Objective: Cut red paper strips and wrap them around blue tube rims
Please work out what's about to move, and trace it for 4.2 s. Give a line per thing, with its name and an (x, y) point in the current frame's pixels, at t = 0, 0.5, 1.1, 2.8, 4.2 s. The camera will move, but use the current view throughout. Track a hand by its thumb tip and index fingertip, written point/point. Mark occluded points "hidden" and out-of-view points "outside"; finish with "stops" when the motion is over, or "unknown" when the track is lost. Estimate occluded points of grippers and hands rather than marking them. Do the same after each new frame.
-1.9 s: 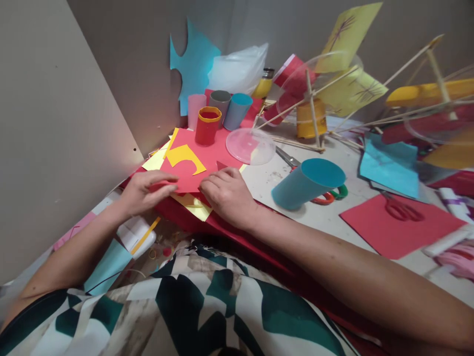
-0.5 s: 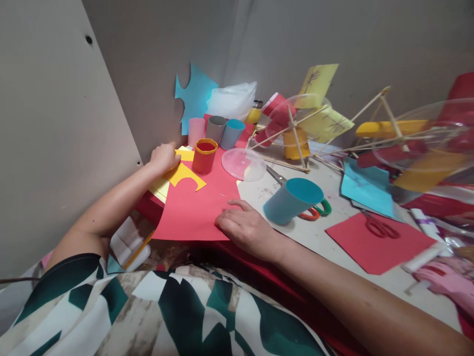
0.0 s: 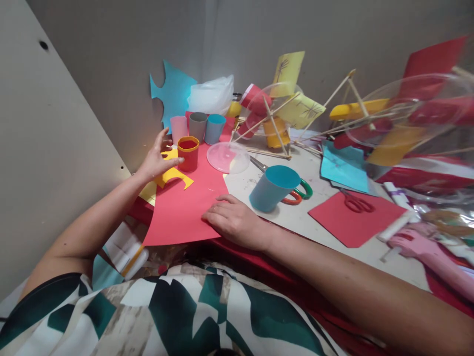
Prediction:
large red paper sheet: (188, 202) (186, 203) (190, 204) (225, 183) (247, 208)
red tube with yellow rim: (188, 154) (189, 140) (190, 123) stops
left hand: (182, 160)/(168, 128) (197, 144)/(182, 108) (195, 173)/(193, 146) (190, 118)/(205, 136) (261, 187)/(248, 188)
right hand: (210, 218)/(205, 220) (206, 218)/(202, 220) (208, 218)/(203, 221) (301, 163)/(312, 178) (304, 185)/(287, 185)

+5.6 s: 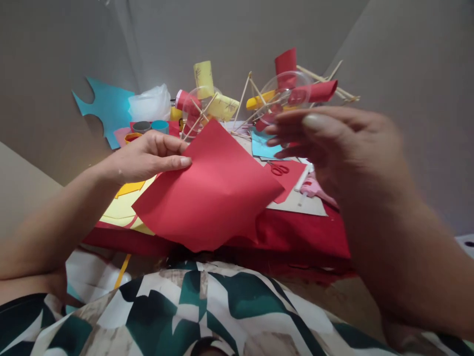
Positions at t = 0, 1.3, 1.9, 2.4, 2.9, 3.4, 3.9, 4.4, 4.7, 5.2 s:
large red paper sheet: (207, 188) (173, 177) (165, 189) (162, 195) (158, 189) (163, 198) (165, 201) (165, 203) (166, 201) (173, 185)
small red scissors: (277, 168) (277, 168) (277, 168) (276, 163) (298, 166) (248, 165) (231, 135) (238, 128) (247, 113) (244, 132)
wide blue paper tube: hidden hidden (219, 171) (219, 171) (219, 171) (219, 171) (227, 144) (239, 141) (245, 137) (245, 137)
right hand: (292, 124)/(278, 124) (219, 153)/(219, 175) (292, 159)/(289, 161) (275, 167)/(277, 168) (297, 167)/(315, 173) (249, 178)/(251, 176) (238, 150)/(245, 150) (244, 137)/(249, 136) (254, 123)/(260, 120) (251, 144)/(262, 161)

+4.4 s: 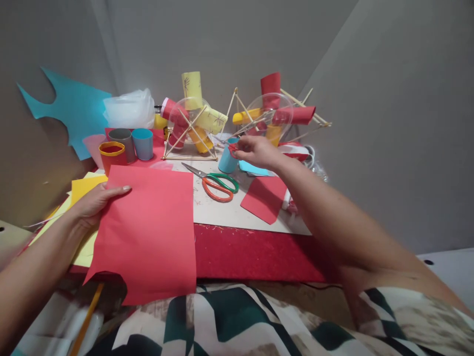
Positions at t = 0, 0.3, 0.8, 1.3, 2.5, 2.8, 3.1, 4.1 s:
large red paper sheet: (148, 229) (149, 227) (158, 209) (159, 211) (215, 222) (212, 222) (202, 214) hidden
small red scissors: (231, 147) (244, 135) (253, 165) (235, 190) (241, 196) (235, 203) (275, 172) (289, 174)
left hand: (135, 190)/(134, 187) (137, 189)/(137, 186) (139, 171)/(138, 167) (153, 167)/(153, 166) (165, 192)/(161, 189) (172, 193)/(170, 188) (153, 196)/(146, 190) unknown
right hand: (234, 154)/(239, 153) (245, 142)/(251, 139) (251, 172)/(260, 187) (227, 202)/(241, 211) (226, 218)/(223, 214) (224, 225)/(221, 219) (252, 187)/(249, 188) (268, 179)/(264, 180)

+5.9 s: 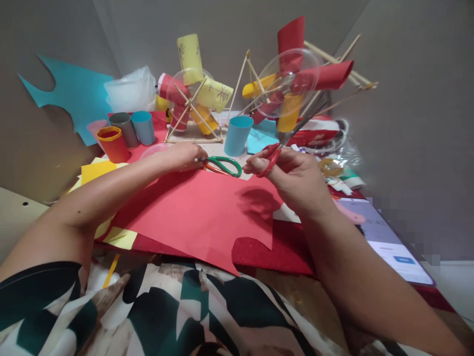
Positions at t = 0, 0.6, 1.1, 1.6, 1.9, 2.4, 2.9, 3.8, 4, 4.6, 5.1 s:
large red paper sheet: (201, 212) (200, 213) (202, 214) (174, 173) (175, 174) (174, 190) (173, 187) (172, 190) stops
small red scissors: (281, 148) (278, 151) (274, 153) (292, 148) (271, 164) (264, 214) (235, 239) (237, 226) (235, 217) (245, 196) (235, 195)
right hand: (248, 162)/(249, 167) (250, 163)/(249, 165) (245, 166)/(246, 171) (255, 161)/(254, 164) (238, 180)/(235, 176) (240, 233)/(227, 218) (234, 246)/(225, 235) (230, 240)/(220, 232) (224, 235)/(221, 231) (248, 197)/(258, 201) (215, 248)/(212, 234)

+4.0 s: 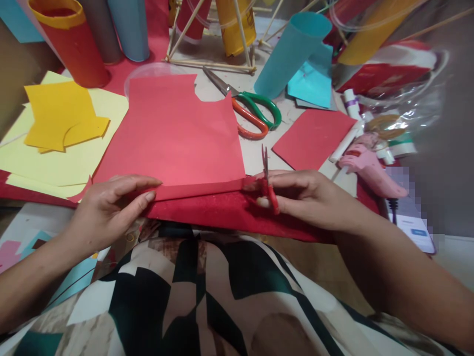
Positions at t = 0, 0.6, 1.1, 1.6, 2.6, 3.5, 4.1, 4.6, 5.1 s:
large red paper sheet: (178, 138) (175, 143) (178, 144) (177, 142) (179, 138) (177, 140) (178, 136) (168, 134) (169, 134)
small red scissors: (267, 182) (274, 154) (270, 153) stops
left hand: (153, 196)/(159, 187) (161, 202)/(162, 190) (160, 208)/(164, 205) (175, 208)/(173, 207) (162, 194)/(164, 184) (140, 195)/(146, 190) (196, 212)/(204, 193) stops
right hand: (252, 204)/(244, 198) (280, 155)/(291, 161) (237, 219)/(232, 201) (230, 201)/(222, 201) (227, 186)/(227, 194) (228, 183)/(228, 184) (236, 173)/(234, 176) (233, 224)/(221, 203) (224, 221)/(216, 197)

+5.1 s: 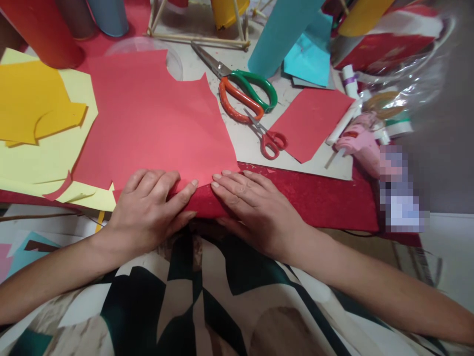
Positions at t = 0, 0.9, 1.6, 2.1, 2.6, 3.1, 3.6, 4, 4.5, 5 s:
large red paper sheet: (154, 121) (156, 132) (157, 124) (155, 129) (158, 128) (158, 126) (152, 131) (147, 137) (128, 148) (102, 143)
left hand: (188, 207)/(194, 187) (156, 226)/(167, 221) (170, 218)/(172, 193) (141, 215)/(139, 197) (172, 230)/(180, 210) (182, 215)/(186, 192) (157, 215)/(165, 197) (135, 221)/(131, 203) (151, 213)/(168, 217) (119, 172)/(122, 205)
right hand: (218, 212)/(209, 188) (209, 215)/(203, 189) (185, 227)/(177, 193) (195, 221)/(185, 188) (200, 221)/(189, 181) (221, 219)/(224, 176) (242, 186)/(235, 170) (216, 181)/(216, 181) (188, 207)/(194, 214) (214, 192)/(210, 181)

